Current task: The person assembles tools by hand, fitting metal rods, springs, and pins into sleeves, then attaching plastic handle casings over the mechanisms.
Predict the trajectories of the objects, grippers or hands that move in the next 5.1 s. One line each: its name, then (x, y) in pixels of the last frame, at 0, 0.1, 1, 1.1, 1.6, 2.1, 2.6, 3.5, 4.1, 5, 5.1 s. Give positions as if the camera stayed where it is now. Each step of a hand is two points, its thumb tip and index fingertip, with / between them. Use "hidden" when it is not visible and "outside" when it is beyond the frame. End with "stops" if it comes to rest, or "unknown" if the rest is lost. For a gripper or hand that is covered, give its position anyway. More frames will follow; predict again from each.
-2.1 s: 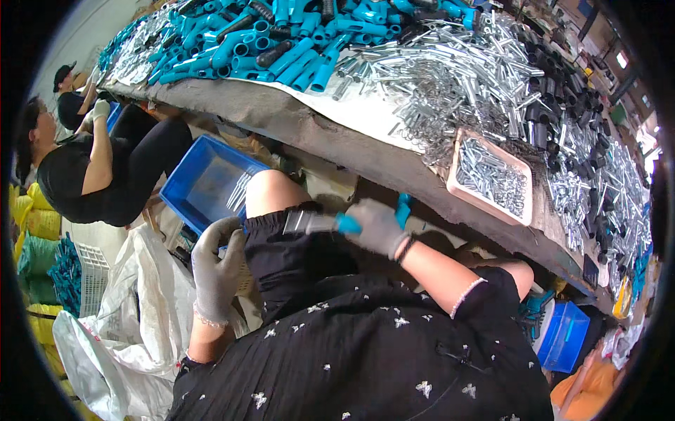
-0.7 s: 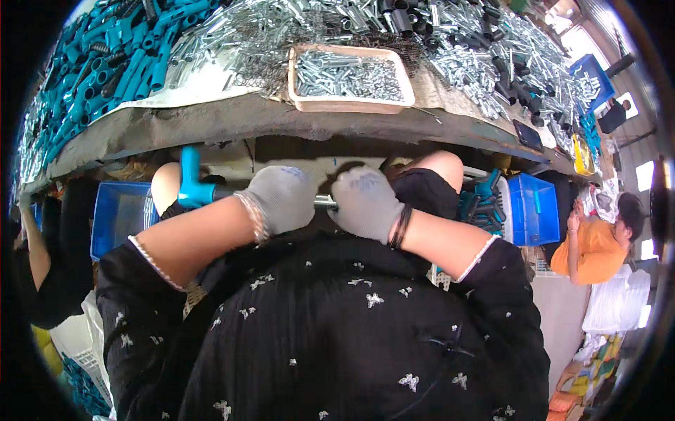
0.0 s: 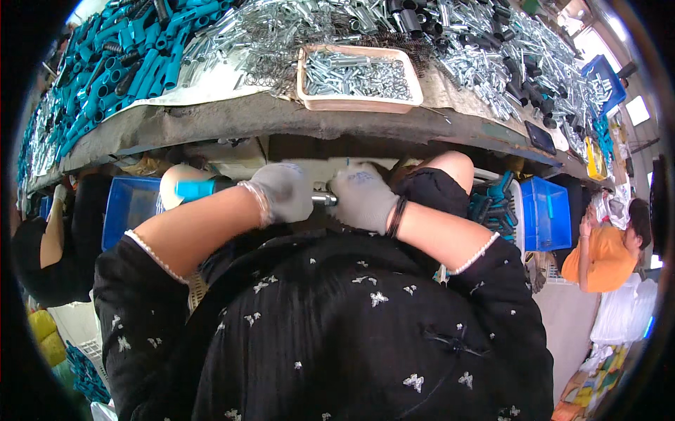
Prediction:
assembled teal pistol-grip tool: (248, 193) (253, 195) (348, 167) (354, 165) (350, 162) (344, 180) hidden hidden (393, 221) (495, 190) (500, 192)
left hand: (301, 196)/(294, 197) (293, 208)/(287, 208) (253, 166)/(264, 172) (253, 163)/(266, 165) (252, 163)/(264, 163) (280, 165)/(284, 162) (337, 185)/(346, 173) (333, 158)/(340, 147) (338, 201)/(344, 190) (296, 204)/(299, 176) (295, 210)/(294, 184)
right hand: (332, 203)/(341, 198) (334, 182)/(333, 173) (362, 177)/(364, 167) (366, 165)/(373, 166) (366, 163)/(366, 165) (351, 189)/(349, 182) (342, 196)/(344, 197) (332, 188)/(335, 190) (419, 248)/(422, 236) (486, 196)/(488, 194) (486, 197)/(490, 196)

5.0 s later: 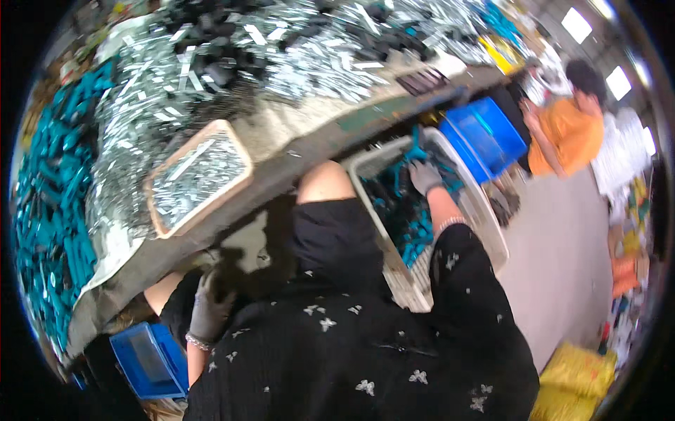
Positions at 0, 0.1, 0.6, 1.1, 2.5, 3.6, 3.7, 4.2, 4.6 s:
slotted metal sleeve: hidden hidden hidden hidden hidden hidden hidden (169, 91) (197, 96)
long metal rod: hidden hidden hidden (93, 247) (93, 219) (203, 284) (200, 287) (187, 298) (180, 304)
left hand: (234, 296)/(223, 272) (236, 301)/(224, 280) (218, 290)/(214, 270) (95, 240)/(93, 235) (93, 218)/(109, 193) (229, 292)/(187, 236) (234, 299)/(198, 240) (195, 309)/(183, 287) (167, 309)/(163, 309)
right hand: (410, 166)/(413, 161) (411, 167)/(416, 162) (225, 91)/(227, 80) (226, 148)/(220, 138) (139, 232)/(145, 215) (203, 279)/(189, 274) (210, 298)/(193, 296) (164, 103)/(172, 91) (188, 84)/(191, 85)

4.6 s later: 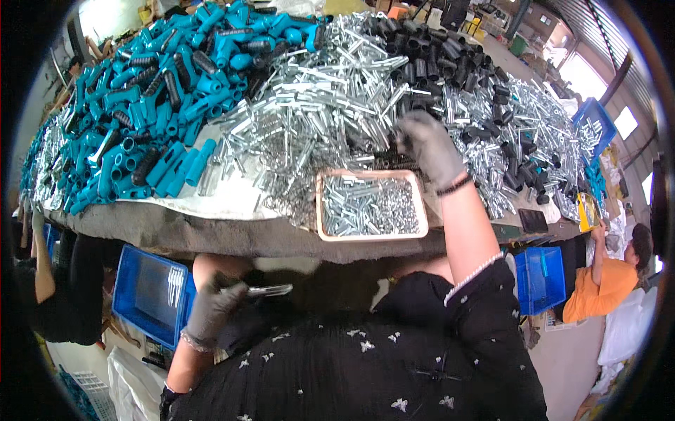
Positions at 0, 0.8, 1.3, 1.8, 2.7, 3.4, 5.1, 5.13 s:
slotted metal sleeve: (401, 137) (343, 298) (212, 265) (166, 288) (166, 281) (152, 278) (330, 301) (330, 301)
pointed metal plunger pin: hidden hidden hidden hidden hidden (162, 275) (362, 287) (363, 288)
left hand: (250, 287)/(241, 284) (323, 305)/(325, 291) (211, 285)/(215, 268) (176, 297)/(179, 296) (174, 292)/(174, 295) (164, 287)/(163, 288) (321, 308)/(315, 300) (322, 308)/(315, 300)
right hand: (403, 123)/(398, 122) (369, 301)/(362, 282) (369, 276)/(361, 263) (340, 272)/(336, 268) (332, 277)/(328, 272) (328, 283)/(325, 277) (356, 293)/(361, 287) (356, 293)/(360, 287)

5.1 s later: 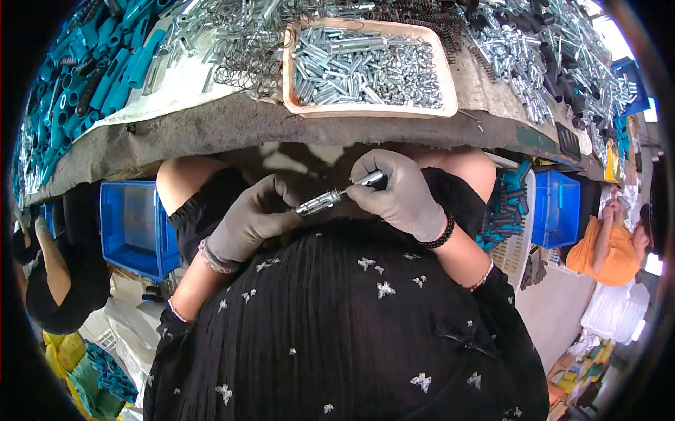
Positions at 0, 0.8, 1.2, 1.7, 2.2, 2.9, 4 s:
slotted metal sleeve: (315, 204) (302, 201) (222, 201) (199, 213) (267, 229) (286, 237) (266, 238)
pointed metal plunger pin: (365, 181) (339, 188) (287, 167) (286, 172) hidden hidden hidden
teal slotted plastic tube: (146, 58) (146, 58) (146, 58) (121, 83) (349, 198) (326, 198) (298, 183)
left hand: (303, 215)/(295, 203) (290, 217)/(279, 202) (217, 222)/(215, 214) (188, 229)/(190, 229) (270, 218)/(268, 220) (322, 194)/(343, 180) (290, 182)/(314, 184)
right hand: (352, 193)/(358, 184) (327, 181)/(326, 181) (141, 55)/(134, 47) (156, 70)/(137, 62) (367, 187)/(362, 177) (341, 176)/(346, 157) (322, 176)/(324, 171)

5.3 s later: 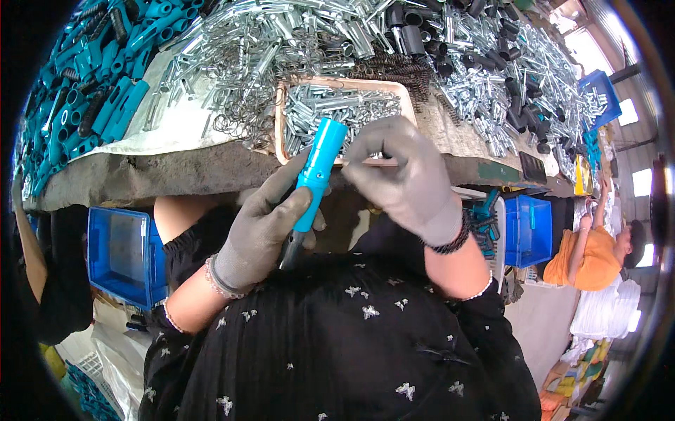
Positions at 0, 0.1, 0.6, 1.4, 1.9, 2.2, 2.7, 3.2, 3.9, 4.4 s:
slotted metal sleeve: (293, 250) (294, 250) (283, 257) (264, 267) (263, 277) (265, 227) (249, 206) (262, 242) (311, 255) hidden
teal slotted plastic tube: (319, 174) (321, 174) (305, 199) (280, 186) (279, 209) (238, 145) (192, 132) (239, 161) (353, 213) (373, 218)
black plastic sleeve: hidden hidden hidden hidden hidden hidden hidden (418, 33) (386, 178) (385, 203)
small metal locking pin: (344, 164) (327, 175) (321, 181) (312, 191) hidden hidden hidden hidden hidden hidden
left hand: (308, 190)/(313, 158) (311, 196)/(316, 160) (289, 229)/(296, 195) (231, 175)/(299, 171) (238, 188)/(299, 221) (198, 151)/(266, 135) (163, 135)/(217, 119) (205, 164)/(259, 156) (350, 192)/(369, 213) (378, 201)/(383, 213)
right hand: (355, 167)/(361, 161) (337, 183)/(347, 176) (303, 222)/(311, 225) (310, 202)/(319, 188) (282, 229)/(297, 204) (251, 254)/(264, 234) (243, 218)/(264, 201) (410, 36)/(428, 34) (398, 191)/(387, 148) (391, 223)/(389, 168)

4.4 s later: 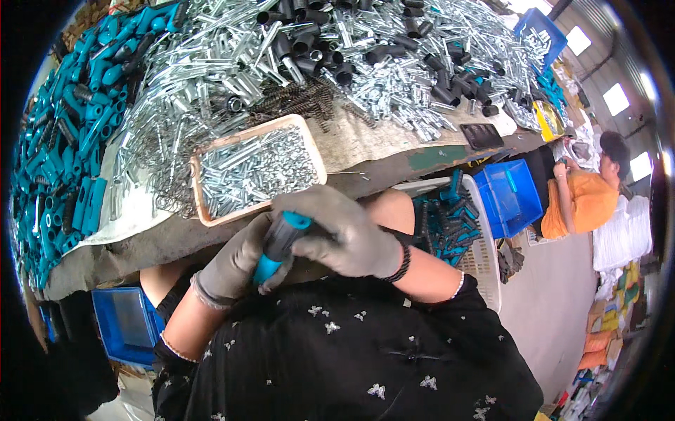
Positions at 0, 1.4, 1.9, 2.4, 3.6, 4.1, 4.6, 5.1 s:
teal slotted plastic tube: (276, 253) (199, 279) (139, 308) (147, 300) (261, 302) (246, 316) (227, 313) hidden
black plastic sleeve: (284, 237) (202, 273) (138, 306) (147, 299) (265, 299) (256, 294) (240, 292) (217, 293)
teal pistol handle with black grip: (71, 205) (71, 205) (78, 204) (75, 222) (356, 284) (289, 328) (261, 327) (248, 287)
dark coil spring: hidden (203, 253) (131, 281) (144, 273) hidden hidden hidden hidden
left hand: (256, 242)/(300, 242) (212, 290)/(192, 265) (141, 315)/(144, 302) (150, 309)/(154, 292) (272, 314)/(251, 284) (267, 313)/(252, 283) (253, 319)/(257, 292) (247, 313)/(249, 291)
right hand: (295, 252)/(278, 205) (198, 269)/(206, 250) (82, 192)/(76, 191) (77, 248)/(103, 204) (344, 267)/(328, 241) (334, 350)/(293, 339) (318, 364)/(268, 368) (311, 301)/(271, 294)

